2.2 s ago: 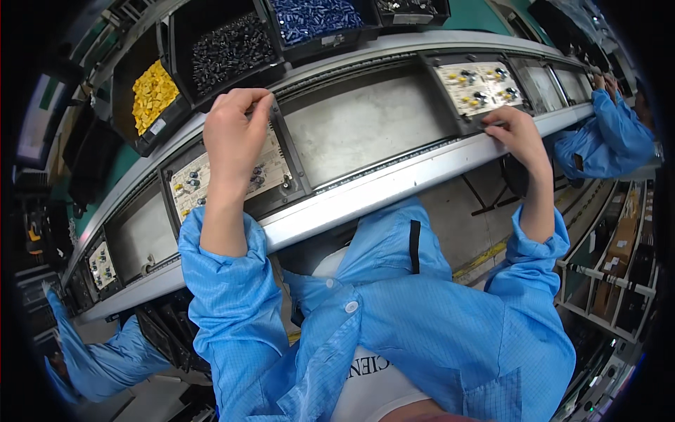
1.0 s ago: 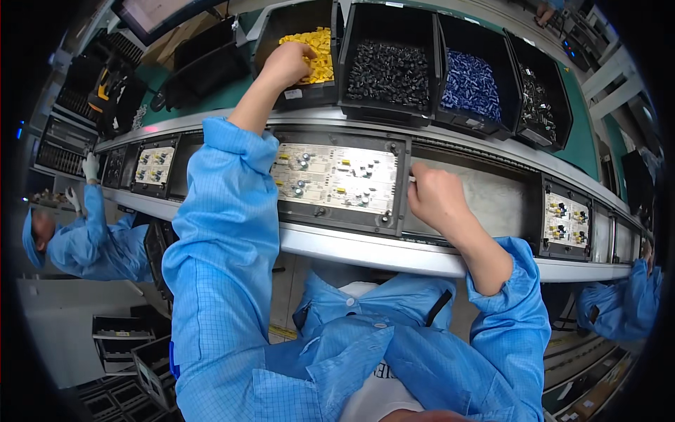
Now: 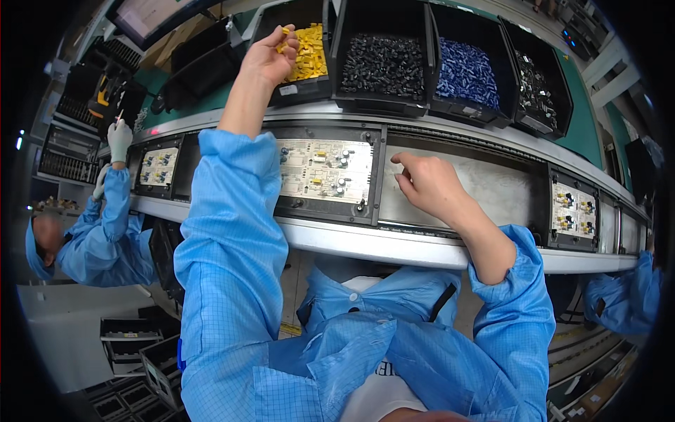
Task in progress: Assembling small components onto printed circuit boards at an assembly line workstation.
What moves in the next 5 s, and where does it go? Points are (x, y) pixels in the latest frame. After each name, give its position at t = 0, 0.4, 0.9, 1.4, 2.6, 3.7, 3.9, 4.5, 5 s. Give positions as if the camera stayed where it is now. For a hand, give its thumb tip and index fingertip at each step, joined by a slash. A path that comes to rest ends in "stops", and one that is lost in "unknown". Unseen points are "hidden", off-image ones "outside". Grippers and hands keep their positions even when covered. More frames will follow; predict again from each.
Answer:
yellow box capacitor: hidden (307, 89) (343, 130) (339, 149) hidden (335, 155) stops
small blue capacitor: hidden hidden hidden hidden (411, 127) (382, 154) (378, 157) (369, 154) (366, 154)
left hand: (277, 27)/(291, 29) (298, 83)/(305, 86) (336, 132)/(340, 127) (334, 148)/(335, 143) (329, 155)/(330, 151) (318, 172)/(319, 168) (317, 171)/(316, 165) (289, 123)/(301, 115) (301, 136)/(307, 127)
right hand: (401, 176)/(398, 162) (428, 138)/(425, 126) (453, 79)/(457, 71) (464, 52)/(459, 56) (420, 126)/(408, 120) (381, 154)/(379, 149) (377, 158)/(376, 152) (374, 154)/(371, 145) (369, 154)/(369, 145)

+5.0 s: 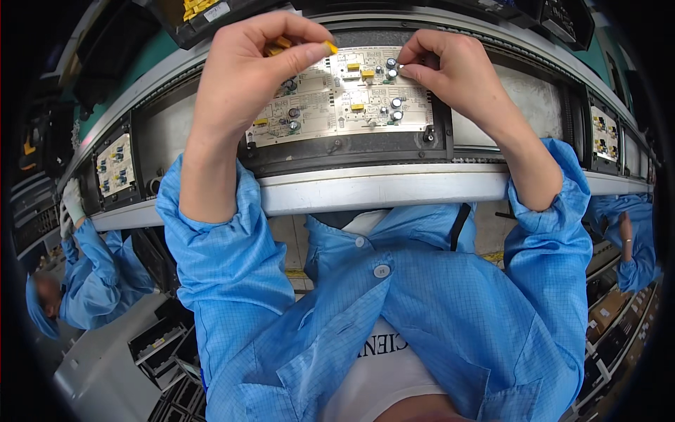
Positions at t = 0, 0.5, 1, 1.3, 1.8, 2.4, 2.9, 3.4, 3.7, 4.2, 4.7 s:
yellow box capacitor: (330, 47) (375, 108) (382, 110) (380, 87) (386, 109) stops
small blue capacitor: (400, 66) (413, 64) stops
small blue capacitor: hidden hidden hidden hidden hidden hidden (405, 27) (403, 50) (426, 64) (427, 103) (427, 100)
left hand: (326, 51)/(330, 37) (366, 106)/(364, 97) (369, 108)/(368, 102) (366, 89)/(371, 78) (370, 109)/(370, 101) (371, 91)/(376, 81) (254, 17)/(276, 2) outside/(274, 17) outside/(275, 17) outside/(279, 18) (251, 6)/(279, 7)
right hand: (407, 67)/(405, 56) (441, 24)/(420, 16) (443, 9)/(424, 10) (453, 6)/(433, 12) (438, 2)/(425, 11) (431, 3)/(422, 13) (411, 21)/(389, 18) (413, 39)/(408, 42) (434, 55)/(427, 56) (437, 102)/(440, 98) (439, 100)/(440, 92)

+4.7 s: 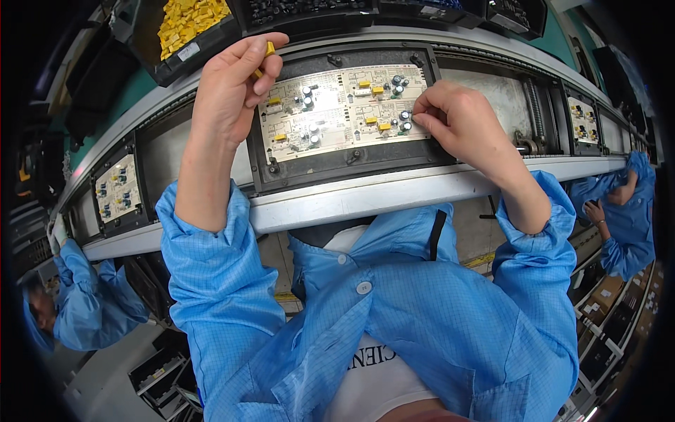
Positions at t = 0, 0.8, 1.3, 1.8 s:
yellow box capacitor: (269, 47) (287, 81) (287, 76) (286, 68)
small blue capacitor: (412, 116) (428, 118) stops
left hand: (262, 38)/(285, 40) (282, 86)/(288, 74) (282, 80)/(284, 72) (277, 75)/(278, 69)
right hand: (423, 116)/(423, 108) (418, 59)/(396, 55) (414, 54)/(401, 73) (426, 242)/(404, 222)

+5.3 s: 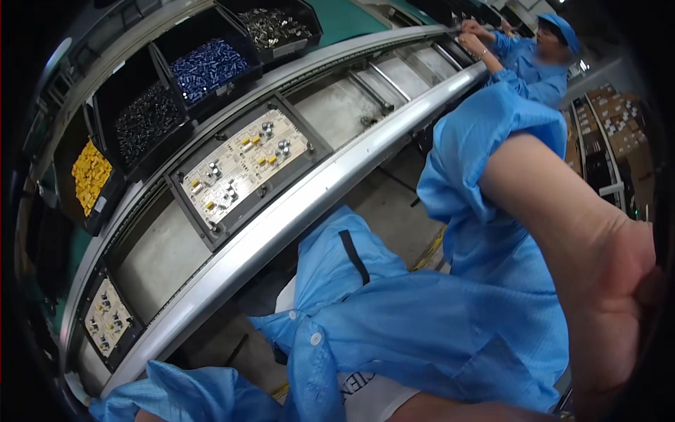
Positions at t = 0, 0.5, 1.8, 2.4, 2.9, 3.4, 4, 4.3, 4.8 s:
small blue capacitor: hidden hidden hidden hidden hidden (241, 119) (223, 138) (216, 144) (216, 153)

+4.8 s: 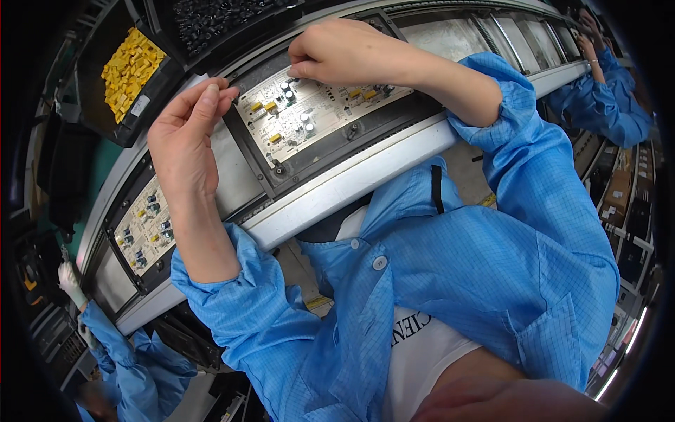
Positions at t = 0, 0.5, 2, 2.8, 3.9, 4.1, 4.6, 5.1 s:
yellow box capacitor: hidden hidden (238, 115) (293, 147) (296, 167) stops
small blue capacitor: (290, 74) (287, 80) (310, 100) stops
small blue capacitor: hidden hidden hidden hidden (315, 84) (315, 88) (339, 110) (343, 115)
left hand: (212, 87)/(216, 79) (213, 90)/(219, 82) (237, 112)/(240, 90) (271, 141)/(271, 128) (227, 103)/(228, 95) (236, 105)/(237, 99) (250, 118)/(250, 110) (258, 128)/(255, 117)
right hand: (296, 72)/(302, 67) (294, 72)/(310, 65) outside (339, 12)/(341, 14) (330, 89)/(322, 86) (326, 91)/(328, 95) (338, 104)/(357, 101) (350, 108)/(365, 103)

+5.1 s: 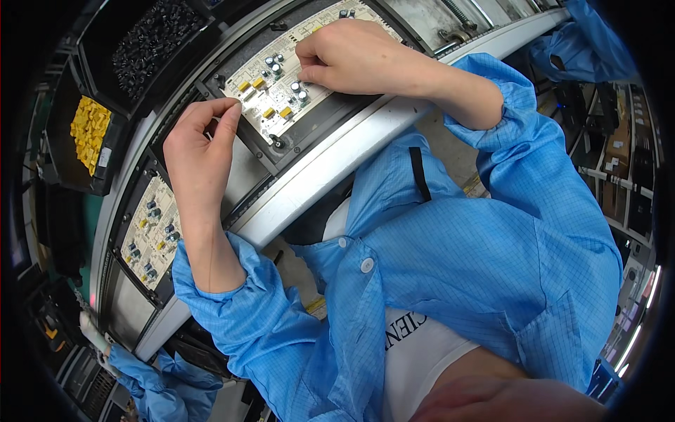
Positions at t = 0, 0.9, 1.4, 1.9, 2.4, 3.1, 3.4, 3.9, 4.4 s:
black pallet with circuit board panel: (316, 70) (289, 82) (302, 62) (314, 57) (309, 62) stops
small blue capacitor: (301, 81) (273, 111) (273, 111) hidden hidden hidden hidden hidden hidden
small black components: hidden hidden (174, 18) (198, 1) outside outside (281, 12) (287, 25) (296, 40)
small metallic components: hidden hidden hidden hidden hidden hidden hidden outside (361, 5)
left hand: (234, 107)/(230, 102) (200, 116)/(194, 116) (175, 28)/(177, 14) (202, 1)/outside outside outside (275, 9)/(286, 9) (288, 18)/(288, 19) (291, 43)/(289, 36)
right hand: (304, 71)/(315, 66) (338, 3)/(363, 10) (330, 7)/(358, 17) (329, 22)/(353, 27) outside outside outside outside outside/(359, 5)

